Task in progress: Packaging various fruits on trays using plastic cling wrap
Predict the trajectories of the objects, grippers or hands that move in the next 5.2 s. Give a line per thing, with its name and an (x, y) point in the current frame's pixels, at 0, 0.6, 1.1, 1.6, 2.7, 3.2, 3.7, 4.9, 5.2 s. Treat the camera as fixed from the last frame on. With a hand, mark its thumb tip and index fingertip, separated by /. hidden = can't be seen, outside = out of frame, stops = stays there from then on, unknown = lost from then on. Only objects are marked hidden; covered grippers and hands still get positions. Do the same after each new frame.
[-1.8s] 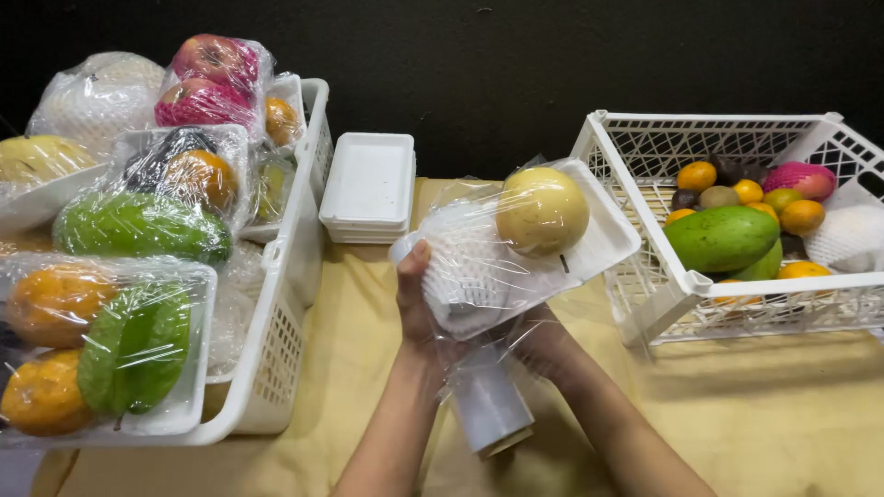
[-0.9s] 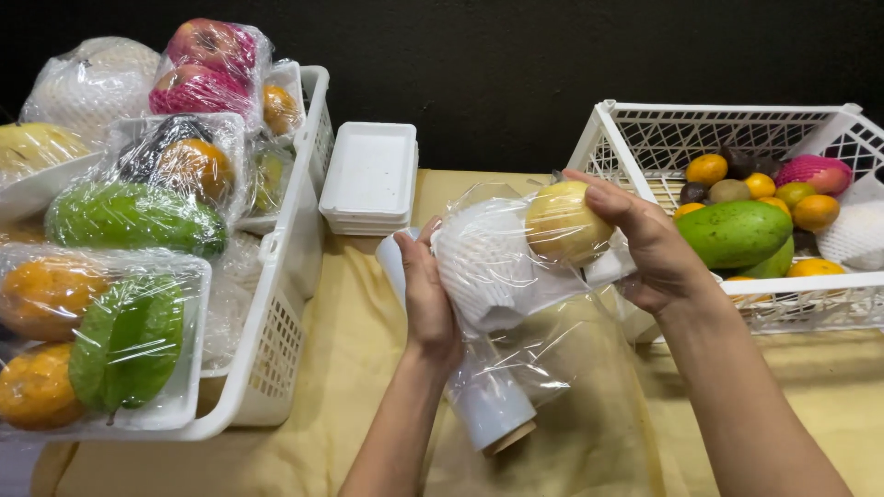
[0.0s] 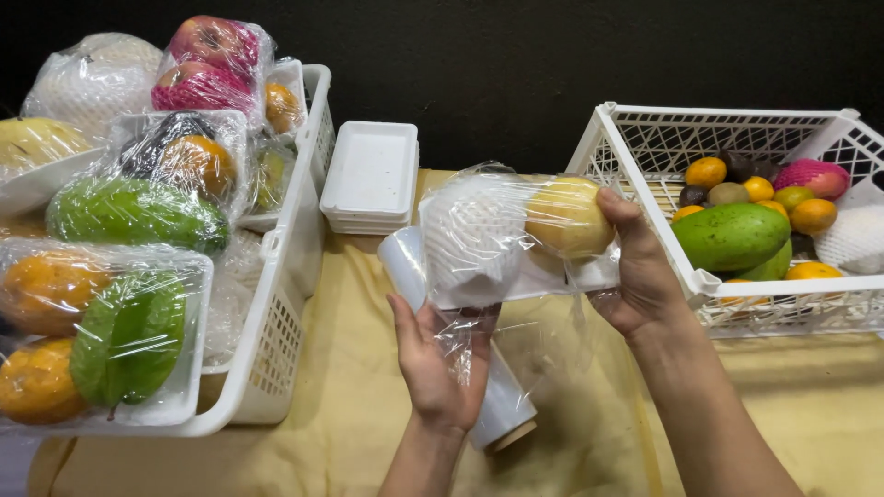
white foam tray with yellow pear and netted fruit in cling wrap: (522, 243) (556, 221) (594, 208) (625, 218) (536, 265) (468, 300) (405, 333) (427, 301) (429, 301)
roll of clear cling wrap: (470, 348) (463, 334) (461, 336) (455, 340) (418, 200) (423, 220) (453, 230) (576, 249) (580, 267)
left hand: (390, 293)/(461, 275) (449, 324)/(444, 277) (469, 322)/(410, 276) (465, 325)/(420, 272) (374, 163)/(347, 86) (398, 191)/(362, 127) (440, 207)/(399, 147) (436, 301)/(408, 243) (440, 306)/(412, 252)
right hand: (600, 191)/(568, 189) (647, 160)/(604, 165) (683, 136)/(656, 142) (706, 139)/(655, 157) (553, 219)/(567, 189) (449, 259)/(444, 258) (487, 235)/(485, 256) (543, 222)/(556, 172) (545, 246)/(552, 207)

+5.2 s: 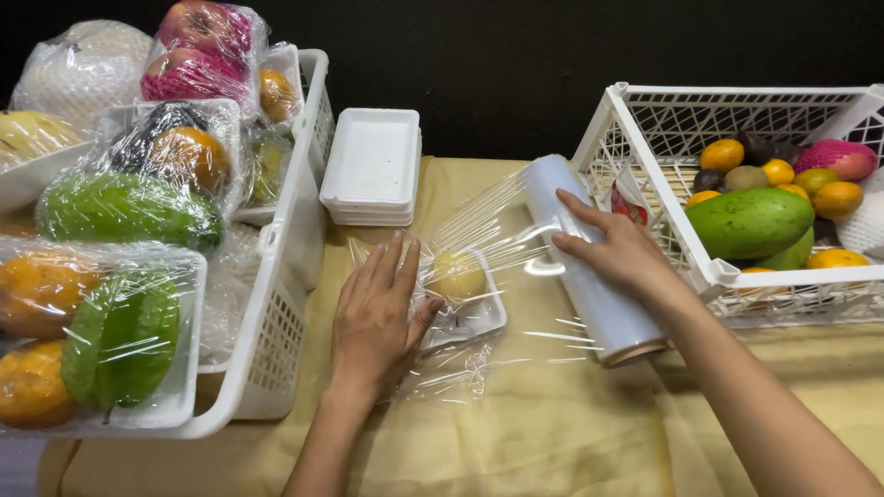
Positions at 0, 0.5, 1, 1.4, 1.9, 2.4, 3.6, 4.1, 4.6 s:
white foam tray with yellow pear and netted fruit in cling wrap: (434, 294) (418, 296) (410, 299) (425, 297) (422, 299) (423, 292) (407, 304) stops
roll of clear cling wrap: (591, 260) (586, 268) (583, 272) (584, 271) (579, 274) (583, 276) (594, 282) stops
left hand: (444, 301)/(415, 245) (505, 291)/(482, 232) (533, 301)/(523, 240) (366, 291)/(353, 265) (359, 349)/(352, 329) (349, 329)/(346, 324) (538, 311)/(526, 244) (563, 331)/(556, 255) (561, 337)/(558, 256)
right hand: (554, 237)/(561, 195) (571, 235)/(550, 206) (562, 243)/(546, 220) (558, 246)/(546, 218) (557, 247)/(545, 220) (560, 247)/(547, 222) (575, 263)/(558, 240) (578, 279)/(564, 253) (562, 292)/(561, 282)

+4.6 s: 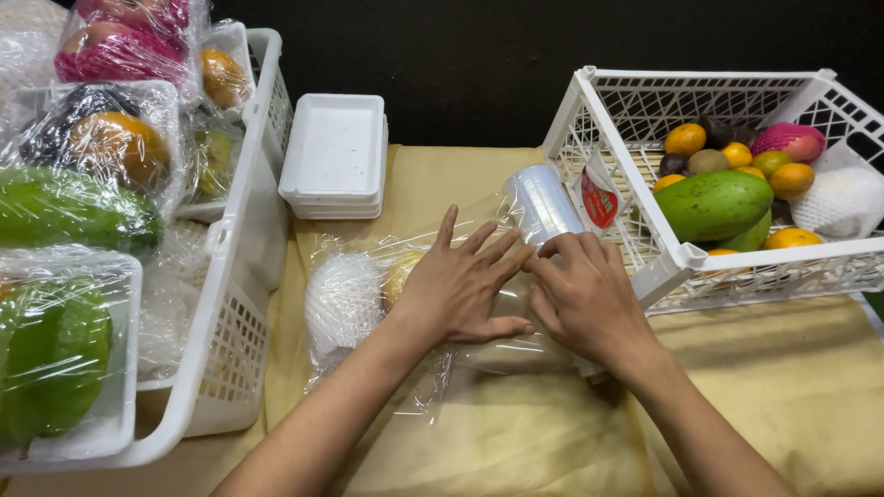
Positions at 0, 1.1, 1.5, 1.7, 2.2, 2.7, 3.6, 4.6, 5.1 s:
left hand: (537, 327)/(532, 245) (531, 317)/(530, 238) (533, 322)/(539, 283) (530, 315)/(522, 262) (521, 293)/(518, 278) (514, 308)/(507, 307) (522, 330)/(521, 323) (503, 348)/(536, 335) (498, 270)/(496, 256)
right hand: (536, 281)/(535, 272) (523, 297)/(557, 315) (538, 297)/(558, 304) (537, 293)/(561, 311) (548, 279)/(542, 273) (529, 282)/(548, 288) (537, 277)/(554, 285) (530, 287)/(549, 277) (514, 259)/(523, 237)

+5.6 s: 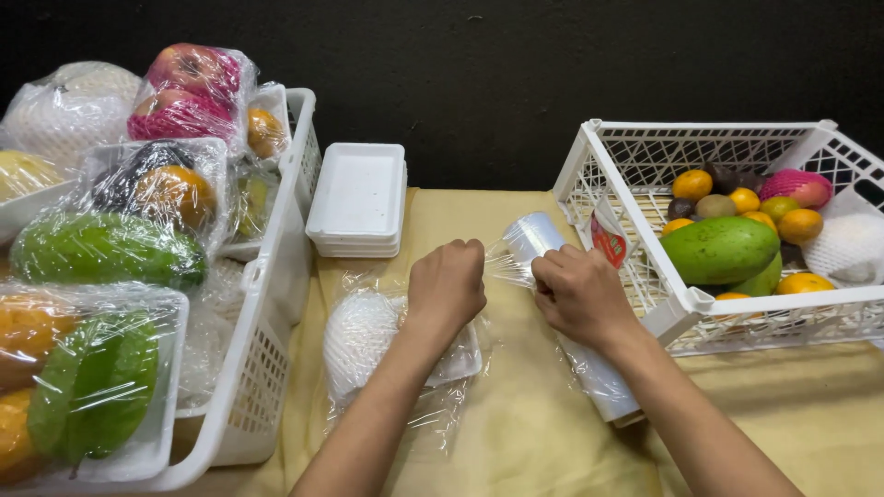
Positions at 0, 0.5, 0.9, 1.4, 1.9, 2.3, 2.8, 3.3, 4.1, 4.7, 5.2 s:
left hand: (465, 279)/(468, 274) (500, 304)/(495, 265) (471, 265)/(460, 274) (481, 257)/(465, 273) (480, 279)/(464, 290) (480, 277)/(470, 291) (477, 273)/(470, 285) (496, 297)/(499, 269) (485, 273)/(479, 261) (466, 268)/(475, 267) (477, 275)/(475, 250)
right hand: (538, 283)/(551, 292) (516, 295)/(517, 260) (530, 267)/(515, 258) (528, 268)/(522, 268) (530, 276)/(518, 279) (530, 275)/(519, 283) (529, 282)/(532, 307) (514, 287)/(526, 280) (532, 295)/(521, 277) (524, 265)/(526, 278) (516, 277)/(520, 246)

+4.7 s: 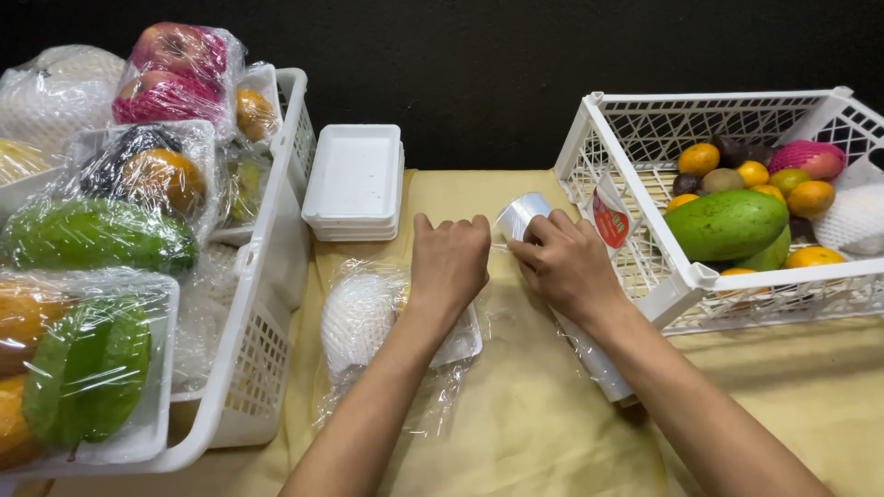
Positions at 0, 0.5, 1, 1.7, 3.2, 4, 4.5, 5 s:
left hand: (466, 250)/(475, 249) (478, 258)/(474, 232) (473, 236)/(483, 228) (460, 205)/(459, 194) (501, 196)/(480, 194) (479, 259)/(467, 266) (478, 239)/(464, 254) (483, 246)/(463, 258)
right hand: (524, 246)/(527, 260) (517, 259)/(520, 227) (508, 240)/(519, 226) (513, 227)/(525, 218) (468, 283)/(507, 234) (502, 313)/(494, 324) (505, 315)/(498, 321) (506, 317)/(504, 329)

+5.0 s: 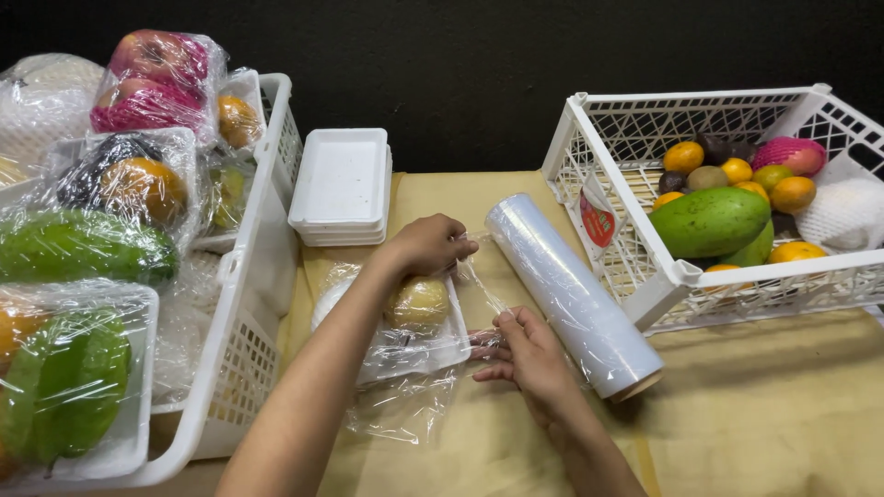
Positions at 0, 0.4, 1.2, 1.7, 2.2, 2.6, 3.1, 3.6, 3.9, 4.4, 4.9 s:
white foam tray with yellow pear and netted fruit in cling wrap: (395, 323) (394, 323) (392, 312) (425, 259) (437, 274) (427, 289) stops
left hand: (476, 246)/(456, 258) (463, 246)/(449, 260) (433, 213)/(419, 231) (389, 134)/(389, 160) (374, 186)/(371, 216) (374, 209)/(365, 238) (380, 214)/(382, 230) (372, 209)/(389, 212) (333, 206)/(338, 197) (427, 221)/(436, 218) (422, 209)/(433, 209)
right hand: (500, 316)/(498, 328) (494, 317)/(487, 325) (470, 285)/(471, 306) (503, 175)/(507, 199) (497, 185)/(499, 200) (480, 205)/(490, 221) (477, 216)/(489, 223) (476, 217)/(482, 205) (475, 215)/(477, 197) (471, 222)/(469, 197) (501, 192)/(503, 186)

